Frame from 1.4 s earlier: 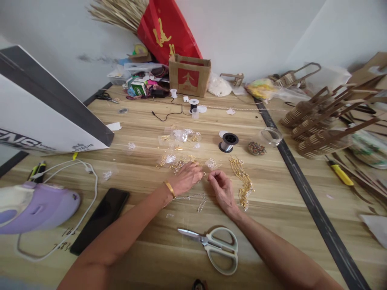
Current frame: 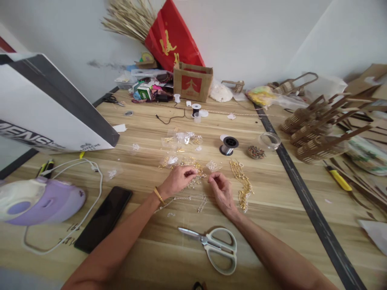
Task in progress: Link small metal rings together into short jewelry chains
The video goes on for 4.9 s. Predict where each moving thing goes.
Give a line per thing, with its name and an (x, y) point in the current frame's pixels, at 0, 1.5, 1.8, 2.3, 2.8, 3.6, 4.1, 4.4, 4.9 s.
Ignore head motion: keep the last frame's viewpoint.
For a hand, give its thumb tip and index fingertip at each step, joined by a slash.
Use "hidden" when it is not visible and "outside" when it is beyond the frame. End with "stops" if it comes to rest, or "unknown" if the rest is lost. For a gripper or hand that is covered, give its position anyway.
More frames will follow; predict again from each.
thin beaded jewelry chain: (202, 201) (197, 208) stops
left hand: (197, 176)/(197, 178) (194, 190)/(193, 190) (195, 191)/(192, 190) (195, 191)/(193, 190) (195, 191)/(193, 190) (195, 192)/(194, 190) (196, 194)/(195, 190) (197, 196)/(197, 188) (196, 196)/(193, 196)
right hand: (210, 178)/(209, 181) (200, 196)/(195, 195) (200, 196)/(196, 193) (199, 196)/(196, 194) (199, 196)/(195, 195) stops

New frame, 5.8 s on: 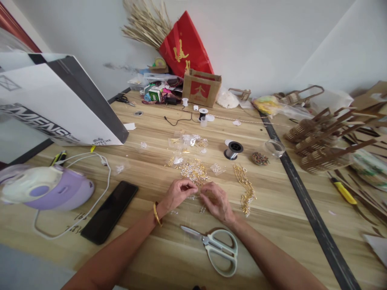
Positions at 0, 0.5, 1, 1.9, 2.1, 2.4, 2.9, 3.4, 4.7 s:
left hand: (198, 191)/(198, 192) (197, 190)/(198, 192) (196, 196)/(196, 198) (195, 187)/(194, 188) (196, 185)/(193, 185) (198, 185)/(194, 185) (201, 183)/(198, 183) (204, 185)/(201, 185) (199, 190)/(197, 192)
right hand: (202, 195)/(200, 192) (202, 193)/(198, 192) (204, 192)/(201, 192) (206, 190)/(203, 191) (206, 190)/(203, 192) (207, 188)/(205, 190) (204, 182)/(201, 184) (206, 183)/(203, 186) (200, 190)/(199, 194)

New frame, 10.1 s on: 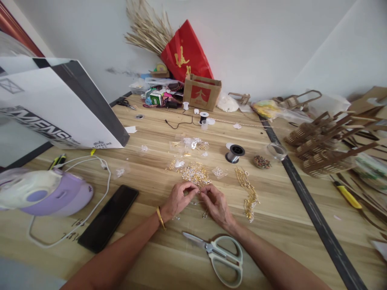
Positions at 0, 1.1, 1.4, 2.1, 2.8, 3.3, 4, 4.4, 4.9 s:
thin beaded jewelry chain: (205, 213) (206, 208) (205, 209) (211, 209) (211, 209) (210, 210) (217, 210) (215, 209) (212, 211)
left hand: (198, 190)/(199, 194) (200, 191)/(199, 194) (201, 192)/(200, 194) (208, 215)/(211, 214) (207, 214)/(205, 213) (207, 214)/(205, 212) (212, 224)/(213, 222) (207, 217)/(210, 218) (207, 213)/(204, 214)
right hand: (202, 194)/(200, 194) (214, 184)/(210, 185) (200, 196)/(201, 193) (218, 197)/(219, 200) (220, 203)/(219, 206) (219, 208)/(222, 212) (221, 207)/(224, 211) (221, 209)/(222, 214) (221, 210)/(223, 215)

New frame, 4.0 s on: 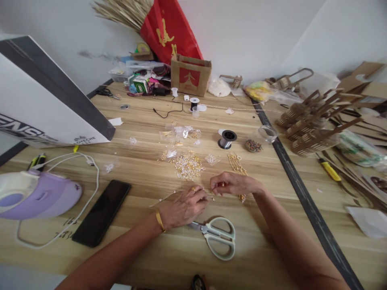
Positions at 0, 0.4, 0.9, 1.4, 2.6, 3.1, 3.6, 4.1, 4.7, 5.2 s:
thin beaded jewelry chain: (210, 196) (208, 195) (205, 196) (205, 197) (210, 196) (210, 196) (210, 196) (203, 194) (197, 191) (196, 191)
left hand: (205, 208)/(206, 207) (200, 203)/(203, 203) (200, 199)/(198, 200) (200, 199)/(197, 200) (209, 217)/(216, 207) (208, 216)/(213, 209) (208, 212)/(211, 207) (194, 185)/(195, 186) (186, 173)/(187, 175) (184, 174)/(186, 175)
right hand: (214, 192)/(217, 196) (213, 194)/(215, 198) (214, 195)/(216, 199) (214, 198)/(216, 202) (220, 195)/(219, 199) (221, 194)/(220, 199) (221, 194)/(220, 199) (212, 191)/(212, 194) (199, 185)/(200, 185) (198, 181)/(199, 182)

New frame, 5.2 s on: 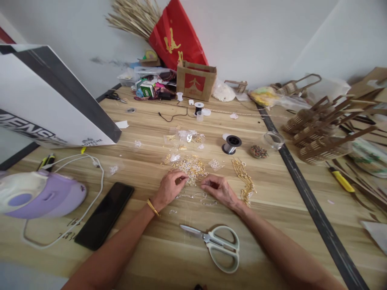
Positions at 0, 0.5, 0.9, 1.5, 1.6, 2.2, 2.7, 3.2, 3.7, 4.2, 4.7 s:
left hand: (187, 178)/(190, 180) (189, 182)/(190, 185) (192, 184)/(194, 185) (190, 182)/(192, 183) (189, 181)/(191, 182) (183, 176)/(185, 177) (180, 180)/(182, 183) (182, 181)/(182, 185) (182, 181)/(183, 183) (178, 177)/(183, 178) (176, 176)/(179, 179)

